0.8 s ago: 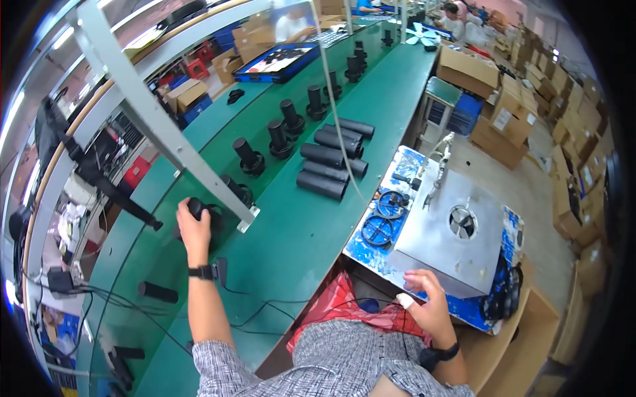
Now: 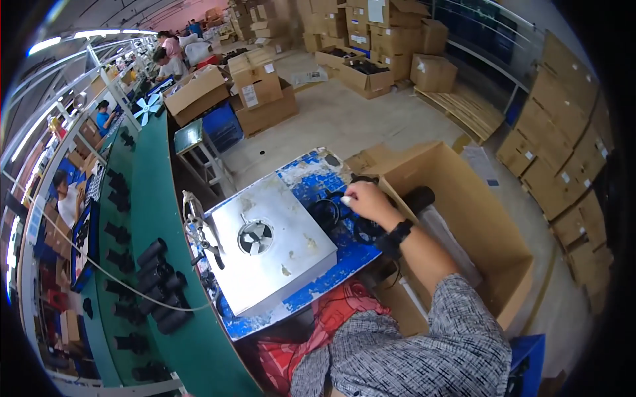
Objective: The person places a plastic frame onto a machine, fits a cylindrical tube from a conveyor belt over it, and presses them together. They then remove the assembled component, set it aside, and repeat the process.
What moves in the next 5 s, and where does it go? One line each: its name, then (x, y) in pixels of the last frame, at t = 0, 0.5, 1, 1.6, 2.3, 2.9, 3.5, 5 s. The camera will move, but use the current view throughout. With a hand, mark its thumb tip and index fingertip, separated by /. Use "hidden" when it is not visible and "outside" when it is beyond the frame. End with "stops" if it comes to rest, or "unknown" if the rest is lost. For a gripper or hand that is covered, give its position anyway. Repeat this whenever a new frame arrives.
black spoked plastic ring frame: (327, 213) (325, 207) (276, 291) (277, 316) (251, 235) (256, 232) (254, 237) (252, 235)
left hand: outside (239, 353)/(227, 347) (266, 315)/(274, 294) (277, 317)/(264, 307) (251, 238)/(238, 232) (205, 258)/(203, 255) (186, 266)/(195, 267) (265, 250)/(256, 237)
right hand: (349, 197)/(353, 194) (341, 199)/(337, 184) (294, 322)/(277, 306) (288, 308)/(279, 290) (262, 235)/(264, 213) (263, 251)/(255, 214) (268, 236)/(257, 215) (263, 222)/(260, 212)

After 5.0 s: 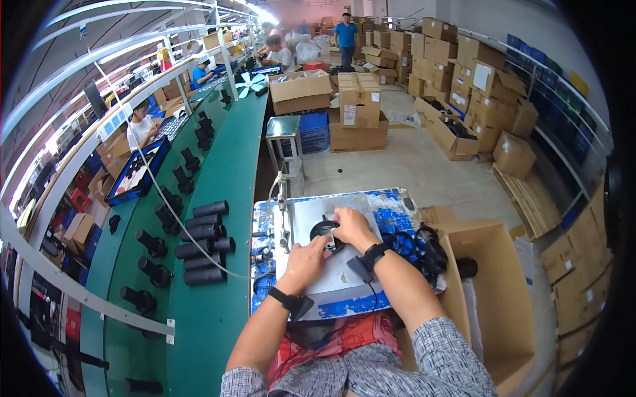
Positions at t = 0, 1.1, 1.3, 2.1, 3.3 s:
black cylindrical tube: (145, 386) (150, 373) (195, 345) (326, 219) (322, 222)
left hand: (328, 254)/(327, 240) (146, 368)/(128, 360) (212, 345)/(178, 333) (300, 291)/(294, 275) (262, 238)/(260, 230)
right hand: (335, 230)/(336, 220) (361, 288)/(361, 282) (324, 334)/(319, 313) (326, 232)/(341, 207) (320, 239)/(336, 216)

